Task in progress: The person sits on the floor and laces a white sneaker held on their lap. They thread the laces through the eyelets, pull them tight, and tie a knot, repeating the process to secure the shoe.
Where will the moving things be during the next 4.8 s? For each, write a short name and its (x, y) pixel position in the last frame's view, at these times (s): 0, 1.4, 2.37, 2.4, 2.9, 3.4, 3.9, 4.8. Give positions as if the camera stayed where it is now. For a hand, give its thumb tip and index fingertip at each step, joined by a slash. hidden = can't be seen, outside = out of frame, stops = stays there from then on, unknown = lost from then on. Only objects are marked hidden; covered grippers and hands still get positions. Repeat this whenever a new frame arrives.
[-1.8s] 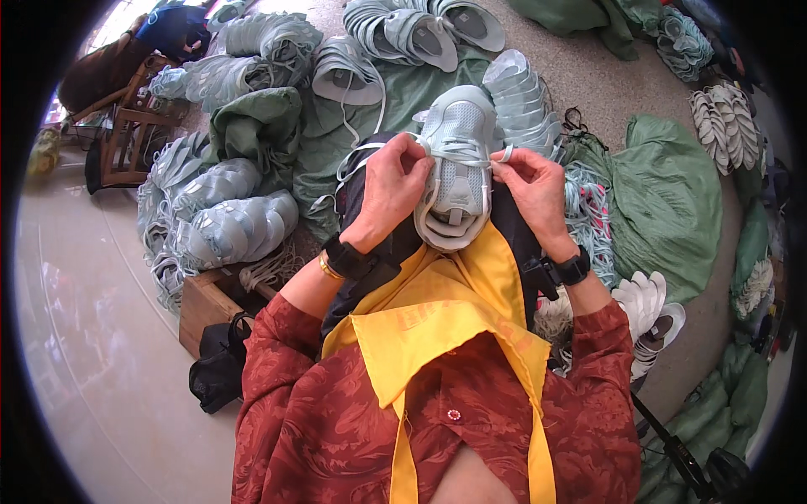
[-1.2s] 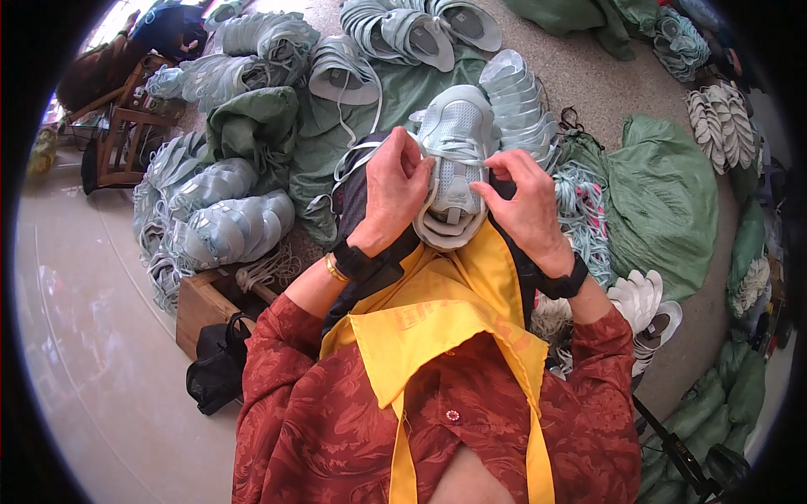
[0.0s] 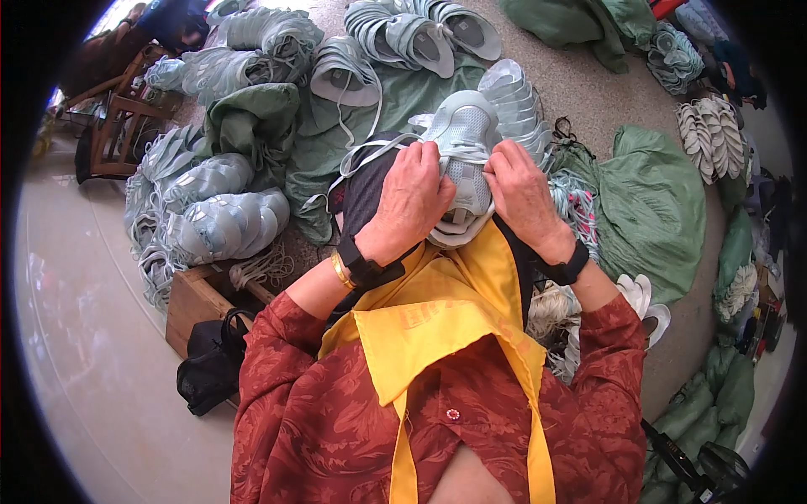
pale blue flat shoelace: (462, 154) (450, 154) (485, 152) (485, 150) (462, 166) (473, 165) (442, 155) (454, 168)
left hand: (441, 177)/(433, 158) (431, 167)/(428, 156) (468, 174)/(463, 171) (464, 171)/(458, 171) (349, 146)/(353, 161) (439, 127)/(440, 133) (434, 104)/(430, 119) (278, 163)/(272, 181)
right hand: (490, 173)/(494, 167) (470, 181)/(475, 181) (523, 140)/(513, 154) (530, 138)/(518, 152) (569, 198)/(563, 211) (472, 223)/(468, 206) (476, 184)/(475, 179) (589, 266)/(590, 265)

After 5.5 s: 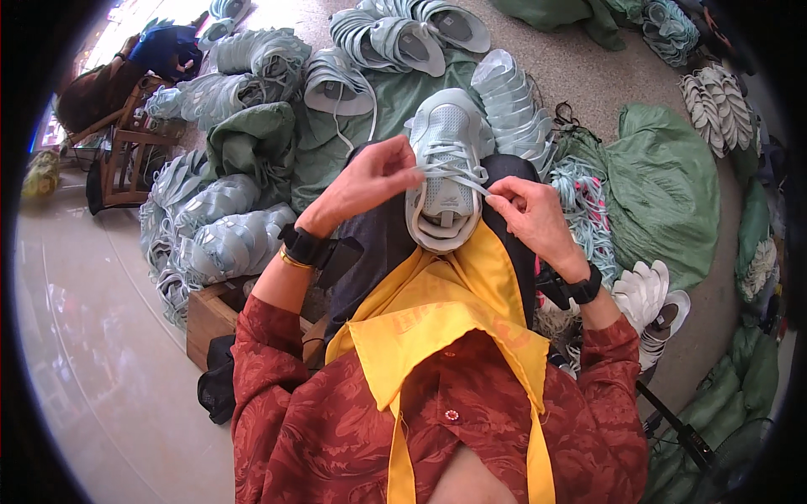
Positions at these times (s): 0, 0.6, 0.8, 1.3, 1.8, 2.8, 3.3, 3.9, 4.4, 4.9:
pale blue flat shoelace: (449, 170) (447, 172) (445, 174) (449, 174) (447, 169) (445, 176) (442, 166) (473, 184) (443, 173) (434, 174)
left hand: (418, 177)/(411, 171) (423, 161)/(416, 166) (428, 169)/(423, 166) (428, 179)/(416, 177) (429, 181)/(416, 181) (351, 204)/(336, 202) (346, 108)/(335, 105) (463, 175)/(457, 175) (367, 136)/(359, 137) (373, 157)/(369, 150)
right hand: (491, 198)/(493, 194) (505, 226)/(509, 234) (534, 237)/(537, 242) (500, 183)/(506, 173) (472, 160)/(469, 158) (478, 184)/(480, 175) (481, 203)/(484, 203) (505, 201)/(500, 202) (551, 232)/(545, 230) (463, 201)/(463, 202)

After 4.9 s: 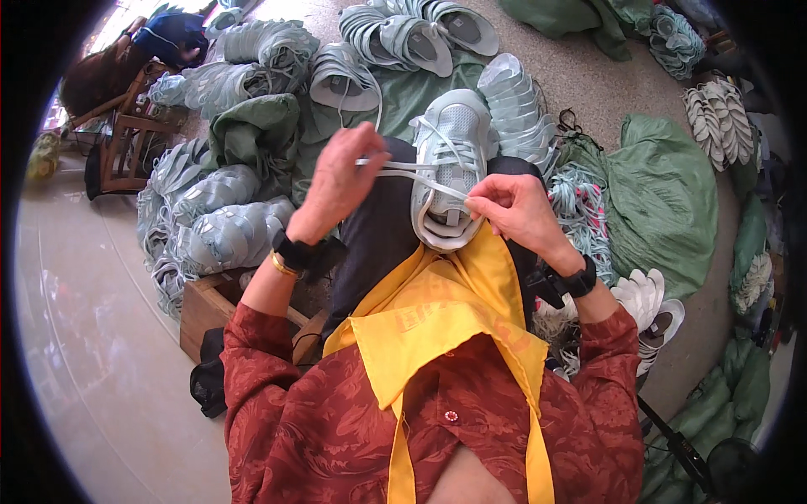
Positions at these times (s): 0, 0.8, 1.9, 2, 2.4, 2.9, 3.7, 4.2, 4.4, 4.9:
pale blue flat shoelace: (441, 173) (449, 157) (454, 154) (453, 154) (460, 155) (461, 156) (463, 162) (456, 165) (455, 165) (464, 170)
left hand: (381, 153)/(378, 146) (432, 180)/(426, 175) (445, 177)/(440, 174) (446, 179)/(440, 174) (447, 175)/(449, 171) (449, 173)/(448, 168) (441, 165)/(438, 164) (393, 138)/(388, 145) (403, 148)/(398, 150) (444, 152)/(446, 134)
right hand: (469, 201)/(469, 202) (464, 227)/(460, 215) (470, 215)/(465, 210) (469, 215)/(464, 210) (471, 212)/(469, 208) (482, 173)/(480, 168) (505, 175)/(508, 168) (577, 139)/(563, 140) (600, 164)/(591, 157) (645, 250)/(642, 244)

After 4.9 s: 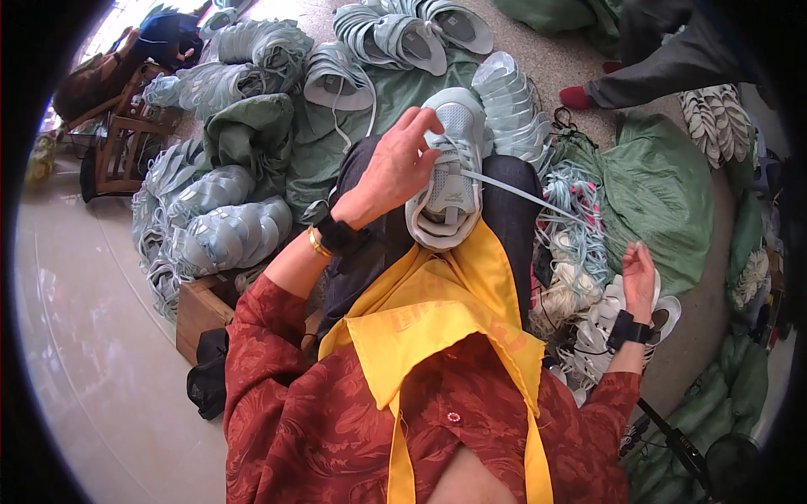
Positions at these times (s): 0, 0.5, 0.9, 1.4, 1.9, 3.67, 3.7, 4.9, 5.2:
pale blue flat shoelace: (458, 169) (461, 169) (458, 167) (458, 167) (467, 172) (453, 162) (453, 162) (444, 164) (442, 166)
left hand: (437, 151)/(439, 132) (426, 160)/(439, 148) (438, 178)/(440, 167) (425, 156)/(423, 158) (445, 180)/(441, 178) (436, 180)/(436, 169) (437, 181)/(436, 169) (248, 164)/(245, 169) (214, 199)/(209, 201)
right hand: (641, 247)/(638, 241) (570, 200)/(567, 195) (482, 160)/(469, 152) (531, 164)/(529, 192) (557, 167)/(560, 183) (465, 167)/(465, 173) (464, 168)/(463, 173) (480, 171)/(480, 167) (483, 182)/(481, 166)

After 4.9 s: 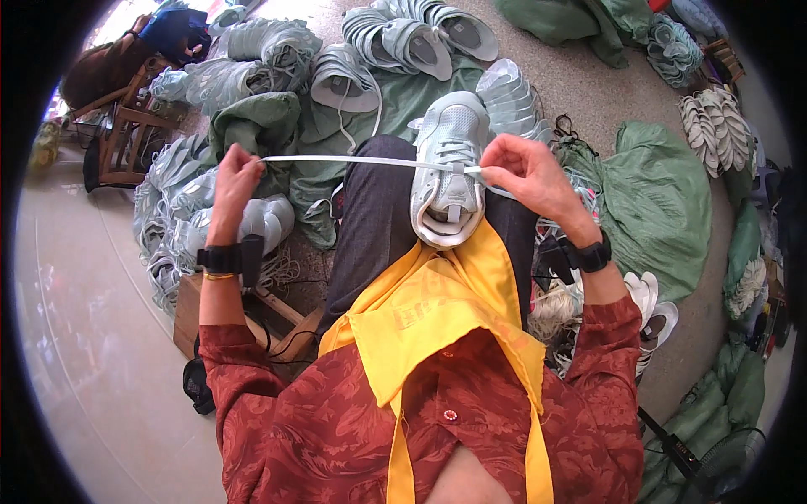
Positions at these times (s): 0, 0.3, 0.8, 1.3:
left hand: (256, 158)/(253, 163) (219, 192)/(214, 194) (404, 181)/(407, 163) (389, 166)/(385, 162)
right hand: (485, 172)/(485, 168) (488, 183)/(486, 168) (500, 187)/(501, 184) (500, 193)/(501, 191)

